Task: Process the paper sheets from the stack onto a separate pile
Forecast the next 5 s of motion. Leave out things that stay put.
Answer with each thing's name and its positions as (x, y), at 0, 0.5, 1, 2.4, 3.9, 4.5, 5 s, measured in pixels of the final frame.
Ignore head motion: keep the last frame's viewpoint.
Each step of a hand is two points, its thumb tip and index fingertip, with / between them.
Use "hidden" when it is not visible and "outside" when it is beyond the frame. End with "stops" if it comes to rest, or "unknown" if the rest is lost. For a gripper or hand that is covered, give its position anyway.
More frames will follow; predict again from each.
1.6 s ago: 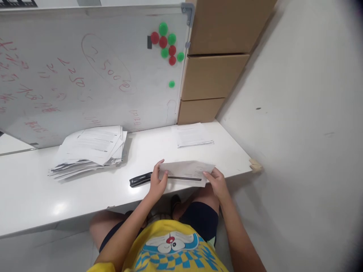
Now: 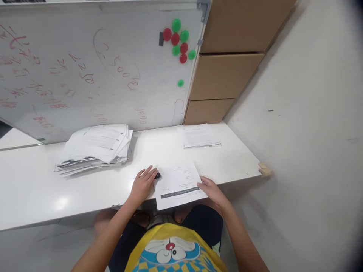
black stapler: (152, 177) (150, 174) (150, 174) (140, 181) (151, 177) stops
papers with dark stripe: (179, 186) (182, 180) (195, 132) stops
papers with dense text: hidden hidden hidden (189, 166) (187, 180) (185, 184) (181, 185)
left hand: (153, 177)/(159, 170) (152, 176)/(157, 166) (143, 172)/(143, 161) (163, 170)/(159, 158) (153, 178)/(156, 171) stops
right hand: (195, 181)/(191, 178) (200, 172)/(195, 169) (210, 131)/(211, 127) (204, 168)/(200, 163) (205, 186)/(201, 182) (201, 189)/(198, 185) (202, 190)/(197, 186)

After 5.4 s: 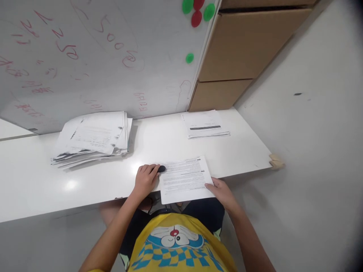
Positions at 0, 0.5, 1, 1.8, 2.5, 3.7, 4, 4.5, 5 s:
black stapler: (156, 170) (154, 167) (153, 171) (146, 178) stops
papers with dense text: (185, 180) (209, 149) (202, 126) (205, 124) stops
small smudged printed sheet: (92, 138) (92, 138) (92, 138) (88, 141) (199, 164) (217, 178) hidden hidden hidden
large black-edged sheet: hidden hidden hidden hidden (86, 137) (173, 160) (187, 166) (213, 156) (216, 163)
left hand: (158, 172)/(161, 165) (153, 171)/(157, 163) (155, 172)/(158, 164) (102, 156)/(109, 145) (118, 149)/(113, 138) (206, 199)/(201, 197) (219, 201)/(211, 200) (184, 154)/(170, 138) (173, 161)/(173, 159)
right hand: (203, 184)/(199, 179) (227, 154)/(223, 151) (217, 124)/(221, 119) (221, 160)/(220, 155) (208, 169)/(208, 163) (207, 175)/(203, 171) (228, 168)/(212, 170) (239, 167)/(233, 163) (239, 166)/(236, 162)

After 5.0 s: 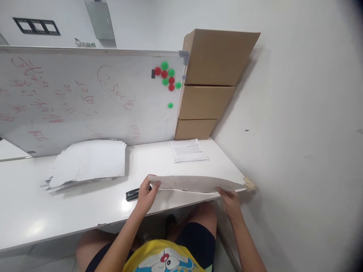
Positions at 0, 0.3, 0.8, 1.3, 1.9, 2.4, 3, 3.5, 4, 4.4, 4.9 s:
black stapler: (135, 194) (143, 192) (141, 197) (142, 196) (141, 197) (141, 195) (142, 193) (143, 192) (142, 191) (142, 192) (141, 194)
large black-edged sheet: (196, 184) (196, 183) (186, 195) (190, 192) (185, 196) (189, 201) (184, 203) (185, 202) (189, 149) (187, 152) (184, 150)
left hand: (158, 181)/(160, 180) (149, 192)/(146, 178) (140, 198)/(142, 192) (140, 199)/(142, 192) (140, 199)/(143, 192) (140, 199)/(143, 191) (139, 197)/(146, 188) (135, 196)/(145, 186) stops
right hand: (216, 187)/(215, 184) (220, 188)/(218, 185) (205, 193)/(204, 192) (212, 190)/(210, 189) (205, 194)/(203, 192) (209, 197)/(208, 195) (205, 199)/(203, 197) (206, 197)/(204, 196) (205, 148)/(204, 147) (204, 150)/(204, 146) (187, 164)/(184, 159)

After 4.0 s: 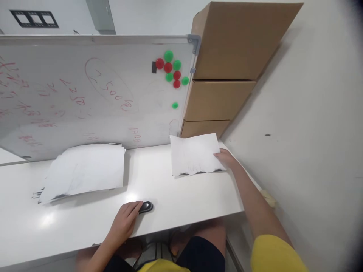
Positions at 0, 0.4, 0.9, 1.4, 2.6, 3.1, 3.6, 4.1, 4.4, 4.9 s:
large black-edged sheet: (196, 155) (193, 157) (191, 158) (193, 162) stops
large black-edged sheet: (85, 171) (85, 171) (85, 171) (81, 173) (198, 227) (162, 209) (221, 204) (222, 224) (227, 236) (223, 231)
printed form sheet: hidden hidden hidden hidden (131, 201) (195, 218) (207, 233) (186, 224) stops
left hand: (135, 213)/(144, 202) (134, 214)/(143, 202) (133, 215)/(143, 204) (96, 190)/(101, 181) (137, 223)/(150, 207) (216, 255)/(215, 229) (182, 240)/(187, 224) (168, 239)/(168, 220) (167, 242)/(169, 220) (168, 243)/(170, 222)
right hand: (214, 154)/(213, 153) (213, 155)/(213, 150) (194, 173)/(190, 166) (191, 195)/(190, 182) (216, 234)/(211, 220) (213, 232)/(212, 219) (227, 228)/(222, 220) (227, 213)/(224, 206) (197, 242)/(200, 215) (184, 244)/(176, 226)

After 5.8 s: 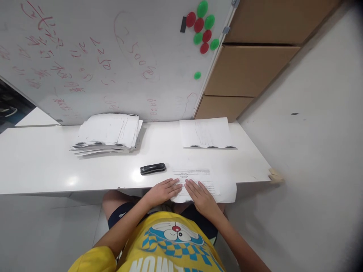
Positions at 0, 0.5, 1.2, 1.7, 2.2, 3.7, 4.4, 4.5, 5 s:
large black-edged sheet: (226, 188) (220, 183) (223, 189) (222, 183) (220, 179) hidden hidden hidden hidden
printed form sheet: (194, 184) (189, 183) (187, 185) (191, 184) (189, 182) hidden (205, 133) stops
left hand: (176, 195)/(183, 190) (157, 173)/(157, 161) (156, 171)/(157, 164) (156, 171)/(157, 163) (153, 170)/(160, 164) (171, 174)/(176, 167) (186, 146)/(180, 132) (186, 145)/(181, 133) (185, 146)/(184, 134)
right hand: (197, 196)/(184, 185) (192, 198)/(178, 186) (192, 198)/(176, 187) (188, 198)/(176, 189) (187, 198)/(176, 194) unknown

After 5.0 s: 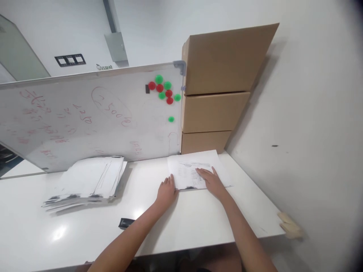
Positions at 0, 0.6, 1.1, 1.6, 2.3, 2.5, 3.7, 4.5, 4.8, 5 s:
black stapler: (130, 224) (130, 224) (130, 224) (130, 224) (130, 224) (130, 224) (130, 224) (139, 224) stops
printed form sheet: (196, 173) (190, 177) stops
small white sheet: hidden (88, 180) (82, 183) (133, 222) (176, 231) (191, 255) hidden hidden hidden hidden
small lightly printed sheet: hidden hidden hidden (73, 187) (107, 199) (157, 228) (193, 249) (172, 253) (168, 249) (170, 247)
left hand: (174, 190)/(172, 176) (110, 190)/(103, 179) (89, 196)/(91, 191) (137, 247)/(143, 240) (120, 221)/(126, 220) (178, 266)/(177, 264) (156, 236)/(158, 217) (143, 228)/(142, 217) (140, 229)/(147, 216) (138, 227)/(147, 219)
right hand: (207, 180)/(194, 170) (213, 201)/(209, 187) (189, 230)/(186, 214) (144, 227)/(141, 224) (194, 245)/(192, 240) (196, 244)/(187, 238) (218, 245)/(218, 233) (193, 249)/(194, 237) (190, 246)/(190, 235) (191, 246)/(190, 234)

